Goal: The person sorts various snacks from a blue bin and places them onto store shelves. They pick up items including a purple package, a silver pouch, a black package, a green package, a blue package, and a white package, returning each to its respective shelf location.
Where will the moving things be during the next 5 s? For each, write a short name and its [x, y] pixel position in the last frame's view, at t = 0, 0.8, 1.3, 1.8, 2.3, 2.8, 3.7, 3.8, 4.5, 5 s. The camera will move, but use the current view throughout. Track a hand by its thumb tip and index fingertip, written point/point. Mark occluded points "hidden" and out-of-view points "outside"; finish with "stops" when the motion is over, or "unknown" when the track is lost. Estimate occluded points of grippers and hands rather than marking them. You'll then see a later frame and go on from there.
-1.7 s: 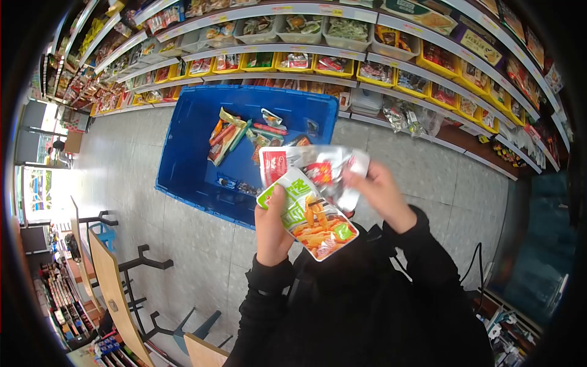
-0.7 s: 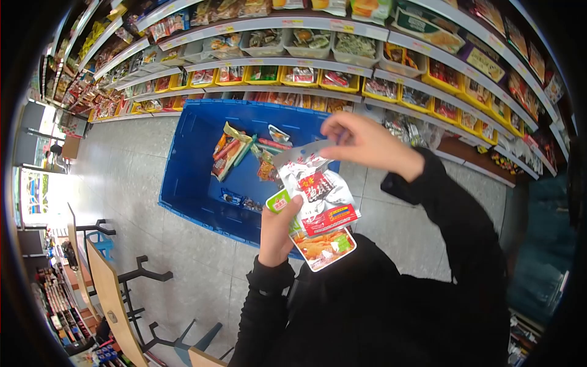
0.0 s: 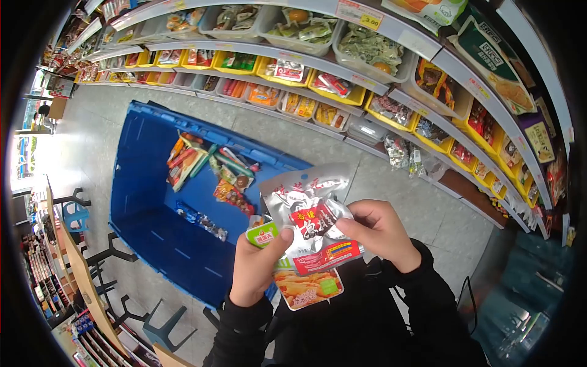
silver and red foil pouch: [310, 220] [307, 161] [259, 152] [254, 161] [249, 166] [283, 107] [278, 67] [281, 68] stops
green and white snack pouch: [301, 278] [295, 219] [246, 208] [248, 200] [244, 204] [223, 187] [207, 186] [208, 187] [212, 192] [256, 216]
black steak snack pouch: hidden [262, 154] [231, 148] [228, 171] [228, 177] [226, 162] [210, 178] [210, 179] [210, 158] [229, 154]
left hand: [288, 232]/[290, 222] [281, 175]/[284, 177] [239, 166]/[246, 169] [238, 181]/[246, 185] [239, 185]/[245, 186] [206, 180]/[216, 179] [191, 183]/[200, 193] [191, 184]/[200, 193] [184, 182]/[197, 173] [211, 193]/[223, 177]
right hand: [336, 226]/[338, 229] [323, 150]/[326, 160] [281, 139]/[278, 148] [276, 159]/[280, 158] [271, 170]/[272, 162] [295, 102]/[291, 104] [282, 58]/[289, 53] [284, 58]/[291, 54] [299, 101]/[296, 94] [295, 220]/[301, 183]

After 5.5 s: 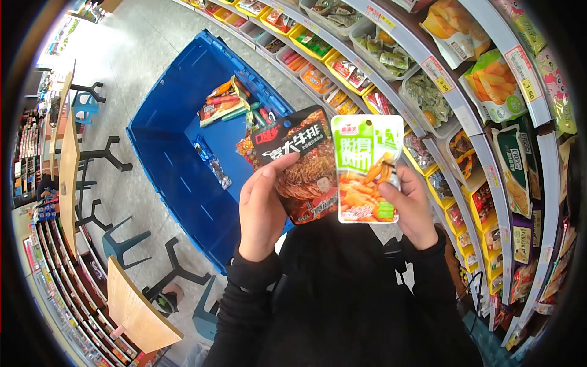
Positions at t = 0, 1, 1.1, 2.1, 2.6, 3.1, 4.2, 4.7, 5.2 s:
green and white snack pouch: [368, 169] [353, 198] [350, 199] [174, 333] [185, 314] [154, 313] hidden hidden [132, 44]
black steak snack pouch: [300, 165] [311, 177] [307, 180] [204, 313] [267, 355] [190, 337] [73, 180] [87, 119] [114, 67]
left hand: [269, 167]/[293, 156] [325, 197]/[337, 192] [320, 204]/[334, 200] [156, 320]/[163, 309] [166, 317]/[158, 286] [163, 333]/[176, 323] [68, 173]/[74, 167] [84, 109]/[93, 105] [117, 53]/[122, 57]
right hand: [380, 185]/[383, 181] [374, 199]/[373, 199] [373, 202]/[376, 204] [212, 331]/[214, 316] [267, 365]/[274, 355] [197, 349]/[201, 337] [73, 196]/[82, 203] [84, 137]/[88, 143] [105, 81]/[105, 89]

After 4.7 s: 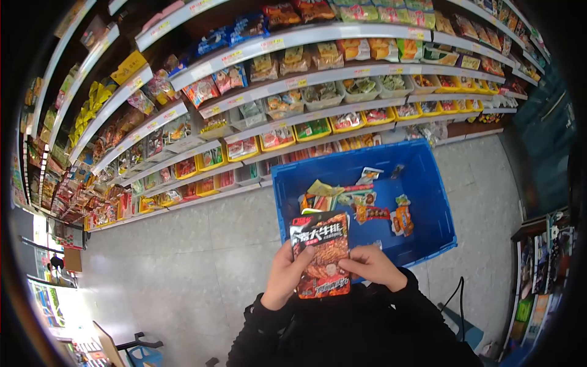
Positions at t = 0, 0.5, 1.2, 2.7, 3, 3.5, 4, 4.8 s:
green and white snack pouch: hidden [248, 196] [180, 211] [170, 194] [165, 194] [164, 194] [152, 197] [156, 184]
black steak snack pouch: [321, 255] [256, 235] [207, 206] [185, 187] [194, 173] [188, 176] [165, 176] [166, 176]
left hand: [311, 248]/[314, 238] [239, 219]/[248, 219] [192, 193]/[196, 198] [169, 190]/[173, 190] [162, 198]/[165, 195] [163, 200]/[165, 197] [151, 204]/[151, 201] [155, 189]/[154, 178]
right hand: [341, 264]/[343, 271] [259, 246]/[266, 253] [207, 210]/[213, 217] [187, 188]/[186, 189] [194, 174]/[194, 176] [188, 175]/[188, 174] [165, 171]/[165, 167] [162, 187]/[166, 190]

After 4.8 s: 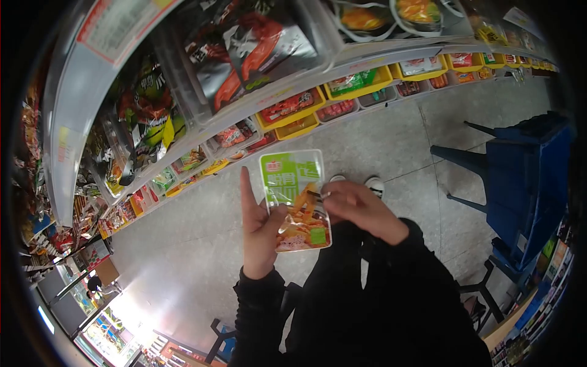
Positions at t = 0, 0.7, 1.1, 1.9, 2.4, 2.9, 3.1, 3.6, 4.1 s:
green and white snack pouch: [295, 201] [374, 210] [239, 193] [186, 163] [189, 161] stops
left hand: [285, 211]/[252, 170] [339, 242]/[346, 236] [231, 221]/[232, 207] [182, 229]/[185, 221] [201, 233]/[206, 223] [204, 240]/[208, 231] [206, 240]/[210, 231] [333, 284]/[347, 272] [538, 284]/[540, 276]
right hand: [326, 200]/[319, 195] [395, 218]/[387, 214] [256, 197]/[263, 193] [186, 148]/[185, 138] [200, 173]/[194, 161] [189, 178]/[195, 162] [208, 195]/[205, 184] [438, 324]/[442, 316] [532, 306]/[535, 299]

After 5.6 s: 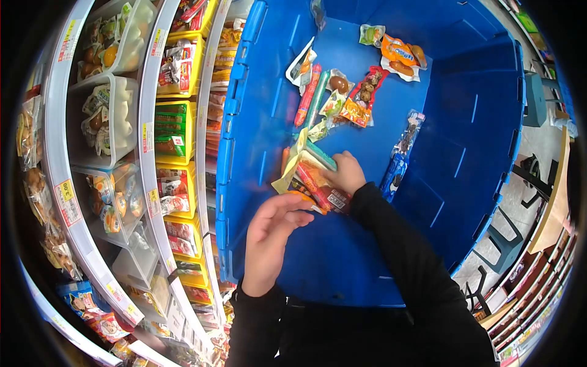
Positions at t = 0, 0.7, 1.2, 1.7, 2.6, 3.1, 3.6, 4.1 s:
teal sausage stick: [320, 154] [285, 199] [279, 201] [283, 205] [267, 212] [250, 231] [261, 250] outside
blue Oreo cookie pack: [394, 176] [394, 176] [394, 176] [394, 176] [394, 176] [390, 185] [360, 180] outside
clear packet of brown snack: hidden hidden hidden [360, 147] [310, 263] [297, 275] [303, 292] outside
small green and cream snack packet: [333, 105] [333, 105] [339, 130] [351, 122] [329, 246] [292, 262] [301, 297] outside
left hand: [291, 217]/[297, 197] [306, 200]/[311, 201] [298, 208]/[300, 206] [295, 207]/[298, 198] [311, 266]/[304, 208] [295, 285]/[288, 230] [305, 304]/[304, 240] outside
right hand: [323, 178]/[333, 164] [334, 131]/[335, 118] [354, 137]/[348, 122] [350, 131]/[357, 115] [391, 143]/[404, 135] [389, 188]/[394, 163] [366, 191]/[369, 158] outside

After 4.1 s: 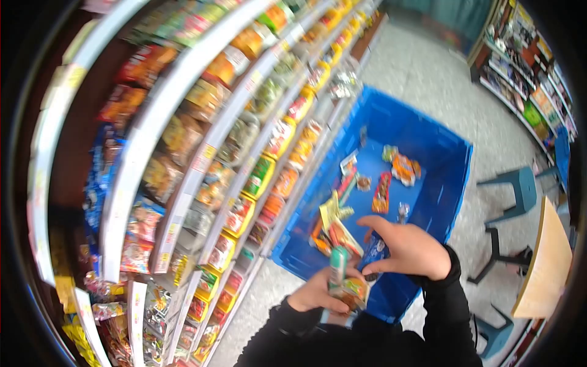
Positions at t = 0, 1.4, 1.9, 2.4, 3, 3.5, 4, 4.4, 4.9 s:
teal sausage stick: [338, 269] [229, 358] [111, 304] [74, 291] [81, 257] [79, 268] [119, 287] [152, 286] [156, 292]
blue Oreo cookie pack: [374, 253] [326, 366] [158, 309] [74, 246] [94, 213] stops
clear packet of brown snack: [345, 298] outside [138, 332] [85, 297] [91, 260] [89, 270] [131, 296] [165, 292] [170, 275]
small green and cream snack packet: [356, 287] outside [129, 324] [74, 289] [81, 259] [78, 265] [117, 285] [151, 285] [155, 285]
left hand: [346, 313]/[362, 280] outside/[287, 337] [129, 335]/[134, 300] [87, 302]/[76, 276] [90, 268]/[87, 251] [89, 273]/[81, 256] [125, 296]/[127, 272] [150, 287]/[160, 271] [153, 289]/[164, 273]
right hand: [367, 271]/[366, 222] [340, 365]/[325, 334] [169, 330]/[170, 300] [74, 245]/[76, 231] [93, 205]/[90, 191] [90, 199]/[83, 192] [137, 304]/[135, 288] [168, 296]/[169, 287] [170, 276]/[169, 262]

